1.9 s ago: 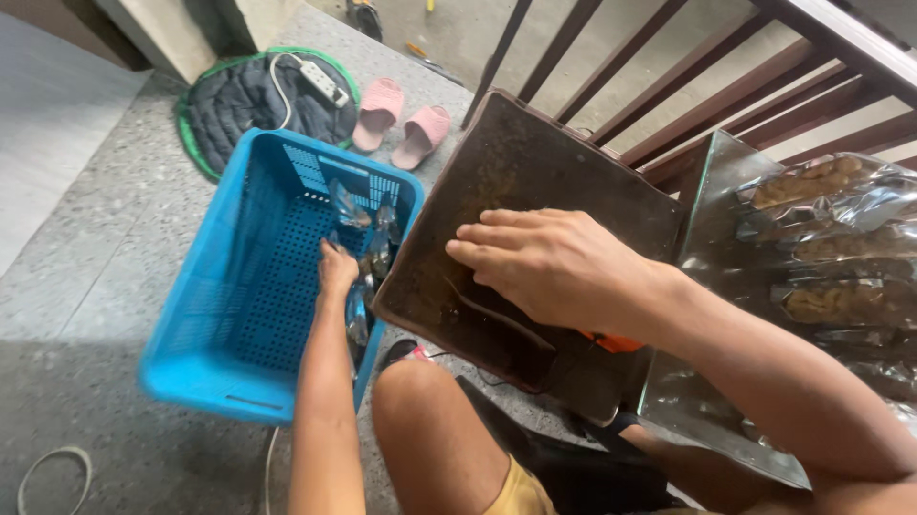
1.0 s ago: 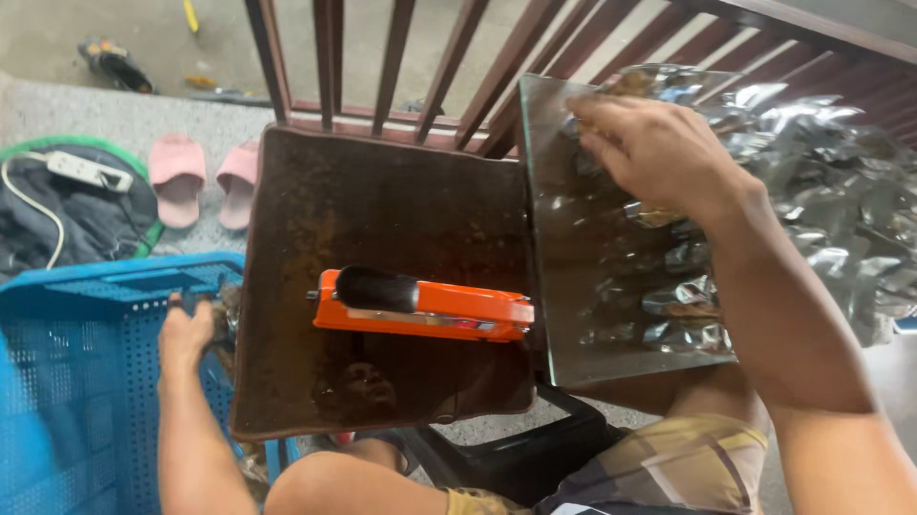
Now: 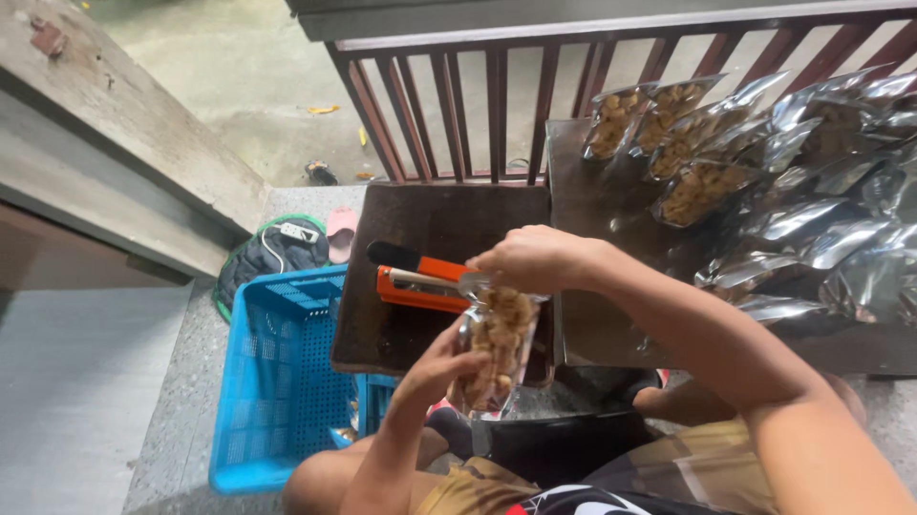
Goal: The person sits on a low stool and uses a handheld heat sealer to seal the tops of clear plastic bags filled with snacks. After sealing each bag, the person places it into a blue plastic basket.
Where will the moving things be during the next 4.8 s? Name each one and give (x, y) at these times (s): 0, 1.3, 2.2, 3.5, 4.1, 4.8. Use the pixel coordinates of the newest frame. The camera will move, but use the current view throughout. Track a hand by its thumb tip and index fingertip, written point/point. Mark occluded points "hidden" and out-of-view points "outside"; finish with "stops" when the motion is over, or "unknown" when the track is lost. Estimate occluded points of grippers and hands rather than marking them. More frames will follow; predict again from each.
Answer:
clear snack bag: (496, 340) (432, 317) (431, 320) (277, 368) (331, 360) hidden
left hand: (488, 359)/(497, 308) (408, 304)/(431, 305) (408, 308)/(428, 310) (254, 353)/(243, 341) (330, 345)/(317, 348) (401, 275)/(395, 301)
right hand: (502, 283)/(467, 269) (432, 278)/(411, 248) (423, 281)/(409, 247) (260, 345)/(217, 343) (360, 275)/(330, 258) (506, 276)/(481, 255)

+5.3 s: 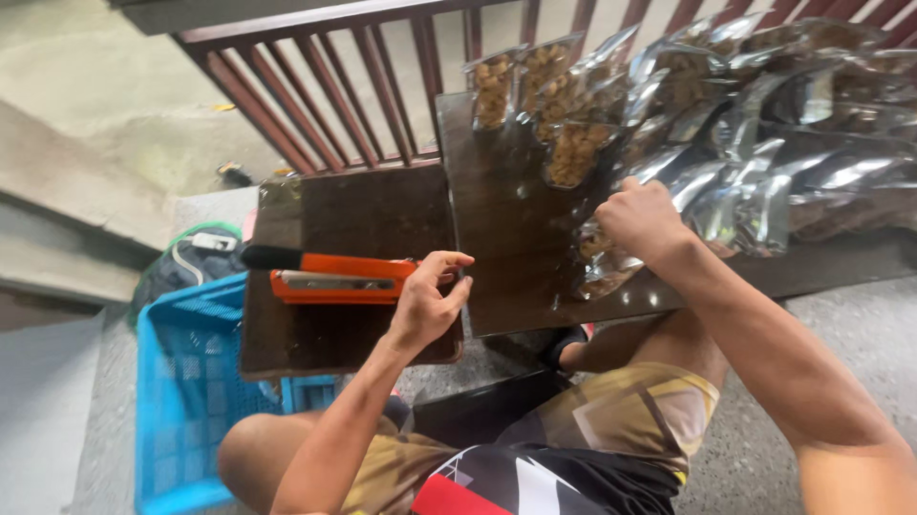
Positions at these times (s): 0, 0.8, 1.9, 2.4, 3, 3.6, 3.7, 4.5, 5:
orange heat sealer: (344, 279) (372, 275) (378, 278) (367, 274) (383, 273) (368, 267) stops
clear snack bag: (606, 236) (335, 351) (301, 323) (281, 317) (262, 336) (181, 431) (159, 422) (171, 408) (165, 378)
left hand: (471, 279)/(469, 258) (338, 337)/(358, 316) (337, 300)/(362, 304) (334, 299)/(361, 297) (335, 304)/(355, 305) (289, 376)/(306, 319) (260, 392)/(225, 325) (267, 388)/(258, 387) (236, 396)/(242, 403)
right hand: (615, 224)/(618, 227) (386, 261)/(338, 233) (345, 276)/(329, 250) (360, 290)/(342, 264) (351, 271)/(326, 246) (322, 314)/(323, 308) (297, 323)/(289, 322) (210, 358)/(189, 345) (238, 324)/(216, 307)

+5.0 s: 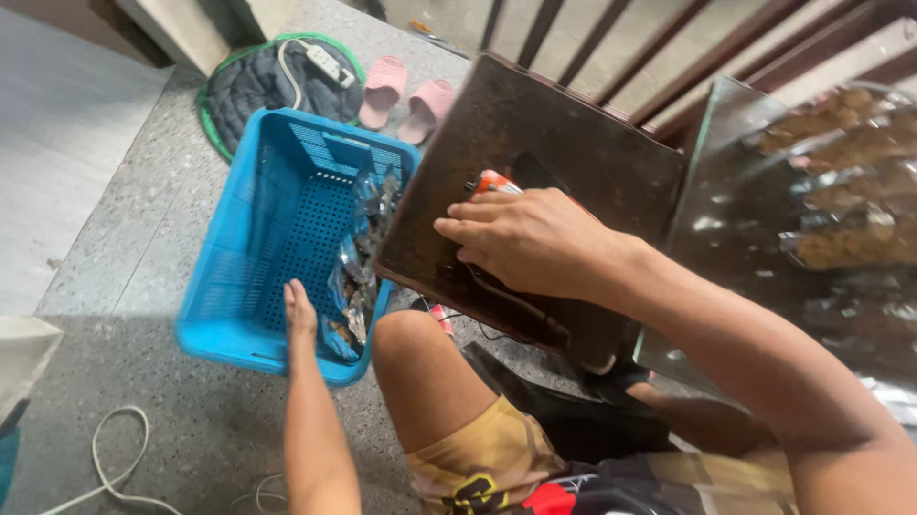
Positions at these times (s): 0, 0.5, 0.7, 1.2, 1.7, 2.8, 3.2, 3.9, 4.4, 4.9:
orange heat sealer: (516, 193) (516, 193) (516, 193) (516, 193) (539, 238) (528, 243) (533, 242) (539, 244) (550, 240) (554, 227)
clear snack bag: (891, 399) (891, 399) (838, 383) (703, 402) (526, 303) (531, 295) (530, 294) (523, 294) (518, 301) (526, 340)
left hand: (293, 272)/(286, 276) (355, 248)/(366, 277) (547, 239)/(530, 276) (671, 430)/(693, 362) (511, 291)/(527, 266) (518, 276)/(535, 263) (520, 277)/(534, 264) (516, 275)/(529, 261) (505, 288)/(518, 262) (501, 357)/(538, 291)
right hand: (465, 259)/(441, 222) (717, 345)/(716, 325) (857, 396)/(855, 385) (755, 363)/(719, 345) (585, 215)/(539, 167) (525, 243)/(499, 183) (548, 244)/(500, 187) (564, 252)/(501, 185) (550, 214)/(508, 174) (586, 291)/(567, 274)

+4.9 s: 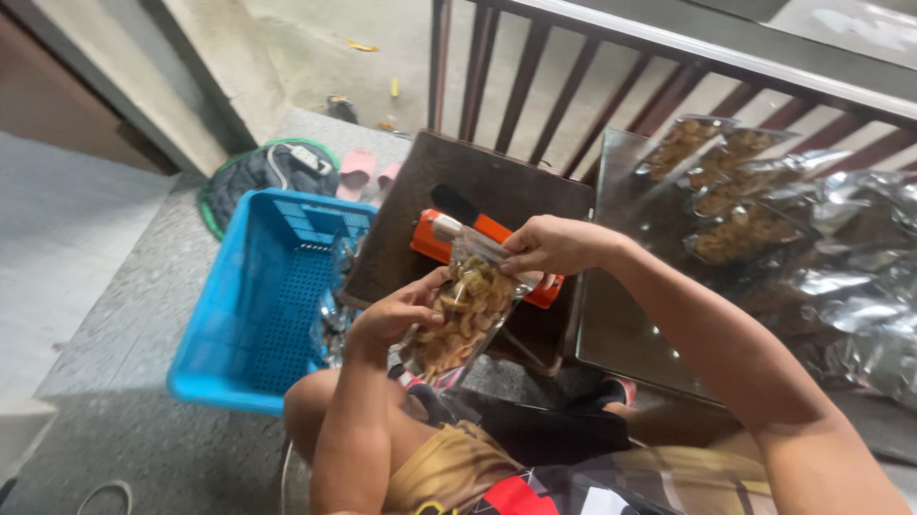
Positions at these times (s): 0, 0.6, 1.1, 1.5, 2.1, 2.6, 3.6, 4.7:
orange heat sealer: (484, 250) (484, 250) (484, 250) (484, 250) (484, 250) (484, 250) (507, 241) (490, 245)
clear snack bag: (463, 308) (282, 288) (322, 329) (333, 334) hidden hidden hidden hidden
clear snack bag: (742, 233) (742, 233) (742, 233) (742, 233) (742, 233) (724, 217) (443, 279) (459, 277)
left hand: (441, 319)/(472, 269) (287, 266)/(256, 229) (303, 307)/(293, 308) (326, 322)/(288, 318) (566, 220)/(563, 230) (677, 237)/(672, 214) (440, 266)/(451, 258) (449, 249)/(459, 259)
right hand: (506, 262)/(496, 256) (294, 251)/(266, 249) (341, 259)/(322, 249) (385, 250)/(364, 237) (599, 216)/(591, 187) (756, 198)/(756, 200) (529, 222)/(496, 182) (475, 221)/(458, 205)

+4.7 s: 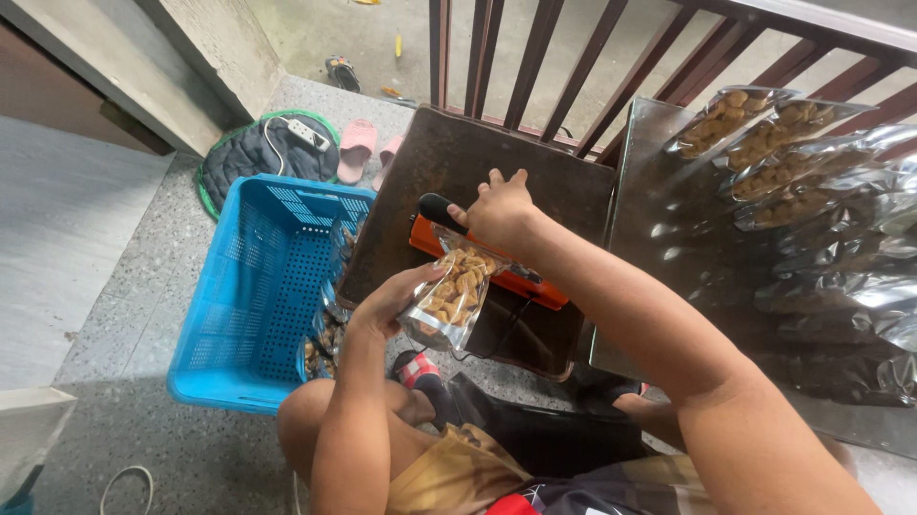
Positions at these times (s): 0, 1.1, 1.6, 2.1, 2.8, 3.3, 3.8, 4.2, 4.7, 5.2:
clear snack bag: (454, 293) (438, 331) (367, 316) (278, 349) (324, 373) hidden hidden hidden hidden hidden
clear snack bag: (721, 122) (721, 122) (721, 122) (721, 122) (721, 122) (721, 122) (700, 123) (665, 158) (448, 301) (457, 296)
left hand: (440, 268)/(453, 274) (412, 330)/(437, 299) (349, 345)/(294, 249) (263, 316)/(254, 313) (299, 342)/(303, 363) (251, 275)/(258, 290) (506, 192)/(503, 176) (469, 211)/(469, 193) (437, 306)/(456, 260) (455, 273)/(470, 281)
right hand: (469, 234)/(451, 213) (497, 254)/(492, 230) (370, 305)/(342, 290) (294, 326)/(268, 301) (348, 309)/(329, 286) (538, 242)/(527, 214) (721, 87)/(743, 52) (716, 126)/(713, 134) (484, 228)/(474, 205) (483, 231)/(456, 201)

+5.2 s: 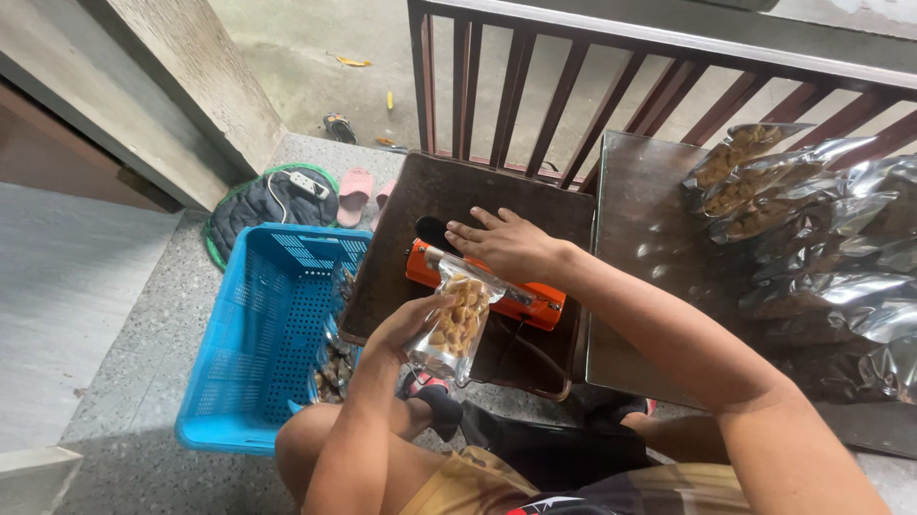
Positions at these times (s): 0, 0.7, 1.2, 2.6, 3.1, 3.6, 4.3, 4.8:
orange heat sealer: (484, 279) (483, 280) (473, 275) (468, 263) stops
clear snack bag: (456, 320) (454, 317) (454, 320) (369, 370) (278, 285) (325, 271) hidden hidden
clear snack bag: (759, 182) (759, 182) (759, 182) (759, 182) (759, 182) (759, 182) (732, 180) (548, 363)
left hand: (452, 298)/(466, 305) (449, 293)/(468, 303) (449, 293)/(468, 301) (347, 368)/(337, 299) (269, 268)/(267, 274) (329, 263)/(318, 273) (355, 240)/(355, 239) (539, 376)/(549, 310)
right hand: (475, 257)/(449, 232) (485, 282)/(445, 241) (470, 292)/(447, 250) (381, 317)/(350, 314) (317, 259)/(281, 241) (449, 235)/(429, 208) (763, 163)/(775, 169) (560, 280)/(530, 253)

